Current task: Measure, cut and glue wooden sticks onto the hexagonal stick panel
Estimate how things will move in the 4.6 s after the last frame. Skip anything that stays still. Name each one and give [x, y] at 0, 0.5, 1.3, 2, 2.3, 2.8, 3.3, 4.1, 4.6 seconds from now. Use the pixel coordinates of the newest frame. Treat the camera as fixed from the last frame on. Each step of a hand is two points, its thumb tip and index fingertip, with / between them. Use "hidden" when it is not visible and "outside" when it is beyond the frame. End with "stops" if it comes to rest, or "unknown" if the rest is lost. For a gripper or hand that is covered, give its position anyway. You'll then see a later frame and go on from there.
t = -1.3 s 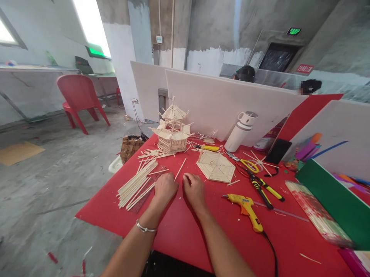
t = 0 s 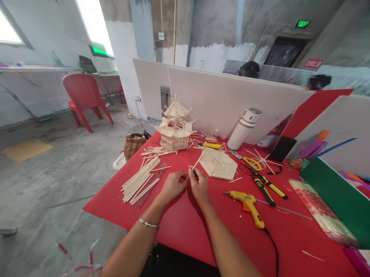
long wooden stick: [197, 162] [194, 162] [181, 177] [166, 177] [159, 170] stops
left hand: [185, 181]/[188, 182] [185, 181]/[188, 185] [176, 181]/[179, 184] [148, 191]/[142, 179] [144, 189]/[142, 182] [142, 188]/[143, 182] [142, 188]/[143, 181] [142, 187]/[145, 180] [144, 186]/[146, 180]
right hand: [191, 170]/[188, 169] [189, 171]/[187, 168] [183, 175]/[186, 170] [176, 176]/[175, 172] [163, 171]/[162, 170] [170, 171]/[169, 173] [158, 173]/[156, 174] [156, 176]/[150, 175] [153, 174]/[150, 173]

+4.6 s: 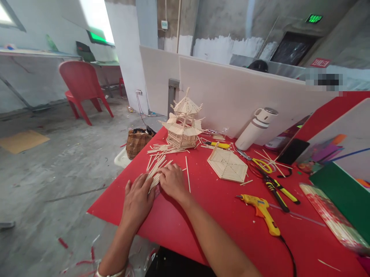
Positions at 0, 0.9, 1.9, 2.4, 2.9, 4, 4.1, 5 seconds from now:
clear plastic ruler: [157, 191] [157, 191] [157, 191] [157, 191] [167, 197] [169, 190] stops
left hand: [153, 186]/[154, 180] [152, 188]/[153, 180] [152, 188]/[154, 180] [151, 188]/[153, 182] [152, 189]/[152, 184] [147, 186]/[151, 186] [143, 185]/[149, 186] [148, 187]/[150, 186]
right hand: [162, 174]/[158, 173] [168, 174]/[160, 168] [168, 178]/[157, 173] [167, 178]/[156, 172] [174, 179]/[164, 169] [183, 166]/[183, 162] unknown

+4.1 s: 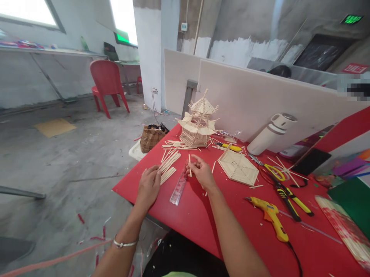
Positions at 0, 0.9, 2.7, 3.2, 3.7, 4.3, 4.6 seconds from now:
left hand: [160, 172]/[163, 175] [163, 175]/[164, 175] [223, 173]/[225, 156] [220, 176]/[219, 171] [226, 179]/[221, 162] [222, 178]/[215, 168] [214, 175]/[210, 170]

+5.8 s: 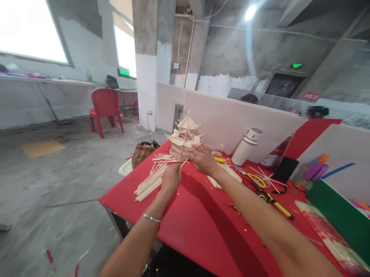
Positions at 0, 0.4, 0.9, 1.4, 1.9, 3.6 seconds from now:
bundle of wooden sticks: [151, 182] [151, 182] [156, 176] [157, 176] [163, 159] [194, 167]
left hand: [179, 169]/[181, 171] [157, 173]/[158, 176] [154, 185]/[151, 177] [148, 185]/[150, 183] [163, 169]/[160, 170] [192, 171]/[193, 176]
right hand: [193, 158]/[182, 155] [175, 166]/[172, 165] [172, 175]/[175, 168] [173, 175]/[174, 173] [181, 165]/[178, 164] [187, 171]/[189, 165]

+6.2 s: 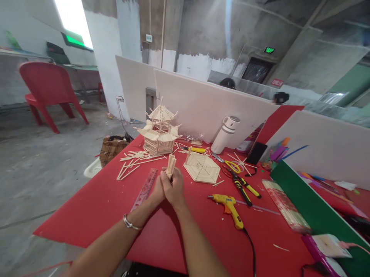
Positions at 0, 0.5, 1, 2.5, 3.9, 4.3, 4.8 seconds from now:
bundle of wooden sticks: [171, 168] [207, 178] [263, 192] [348, 182] [285, 171] [262, 153] [249, 143]

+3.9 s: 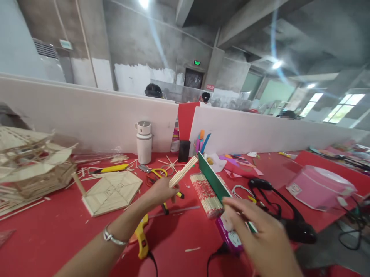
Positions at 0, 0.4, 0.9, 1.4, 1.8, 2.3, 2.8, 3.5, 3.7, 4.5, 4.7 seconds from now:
bundle of wooden sticks: [181, 174] [164, 160] [161, 151] [100, 178] outside outside [7, 248] outside outside [43, 220] [46, 217]
pink pencil: hidden hidden hidden [177, 138] [5, 266] [17, 243] outside [25, 239] [22, 253] outside outside
left hand: [177, 193]/[179, 193] [166, 177]/[166, 176] [162, 162]/[163, 164] [108, 187]/[110, 193] [5, 259]/[16, 262] [5, 265]/[18, 268] [13, 267]/[12, 276] outside outside [37, 229]/[32, 230] [41, 229]/[34, 227]
right hand: [230, 212]/[224, 204] [179, 167]/[178, 169] [192, 143]/[193, 144] [176, 129]/[179, 131] [18, 246]/[11, 247] outside/[10, 254] outside outside/[13, 253] unknown

